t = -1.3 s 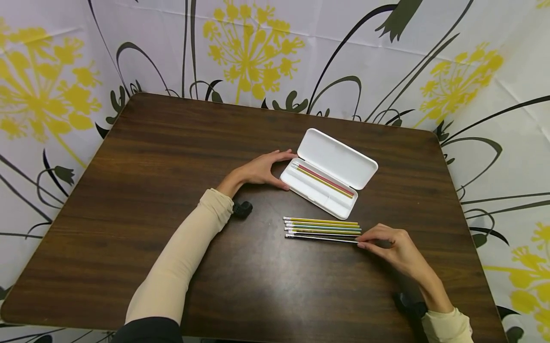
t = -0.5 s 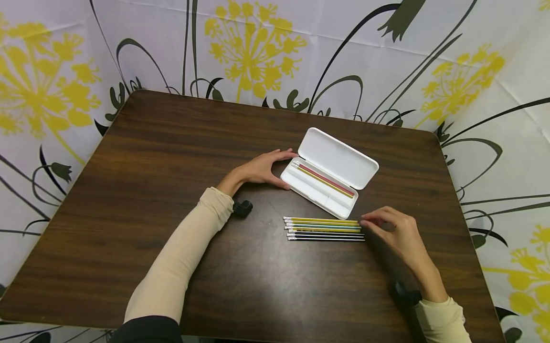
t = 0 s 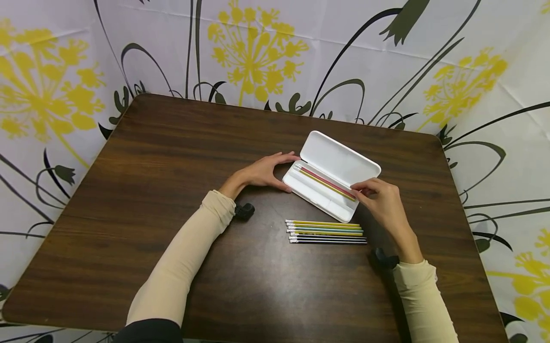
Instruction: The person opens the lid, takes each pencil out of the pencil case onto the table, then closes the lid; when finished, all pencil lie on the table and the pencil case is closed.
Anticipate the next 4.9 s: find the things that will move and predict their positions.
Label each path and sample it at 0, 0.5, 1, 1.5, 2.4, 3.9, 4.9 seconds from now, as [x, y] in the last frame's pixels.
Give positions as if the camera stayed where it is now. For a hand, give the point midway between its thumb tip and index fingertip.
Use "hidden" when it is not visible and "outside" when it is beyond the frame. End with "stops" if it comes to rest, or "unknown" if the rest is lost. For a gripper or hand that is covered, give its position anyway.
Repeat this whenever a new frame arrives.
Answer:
yellow pencil: [325, 184] [325, 184] [327, 185] [333, 180] [336, 215] [330, 246] [331, 246]
right hand: [341, 191] [331, 198] [334, 197] [353, 195] [361, 223] [347, 246] [336, 195]

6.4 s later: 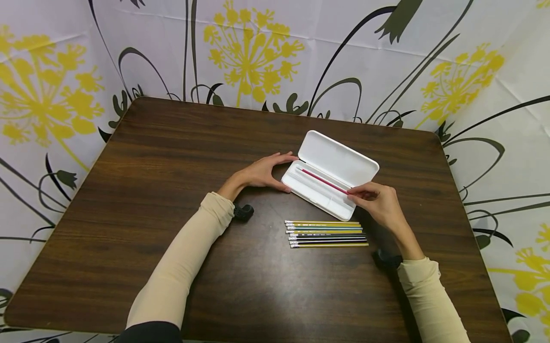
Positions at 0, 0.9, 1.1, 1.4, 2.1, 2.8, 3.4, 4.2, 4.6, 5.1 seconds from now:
red pencil: [328, 184] [329, 201] [329, 210] [326, 244] [328, 251] stops
red and silver striped pencil: [325, 185] hidden hidden hidden hidden hidden [325, 189] [327, 183] [327, 180] [329, 196]
right hand: [337, 195] [352, 214] [353, 221] [348, 244] [346, 248] [342, 202] [336, 196] [337, 196] [340, 197] [351, 210]

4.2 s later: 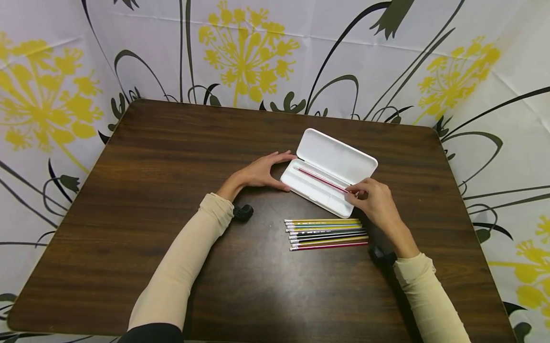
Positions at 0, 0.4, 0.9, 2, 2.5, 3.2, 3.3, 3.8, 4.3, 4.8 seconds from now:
white hinged pencil case: [329, 173] [329, 173] [329, 173] [329, 173] [329, 173] [329, 173] [329, 173] [328, 174] [321, 185] [320, 186]
red and silver striped pencil: [325, 181] [324, 178] [327, 194] [329, 245] [329, 252] stops
right hand: [335, 194] [338, 194] [349, 207] [356, 241] [350, 247] [369, 183] [371, 171] [365, 164] [346, 195] [337, 201]

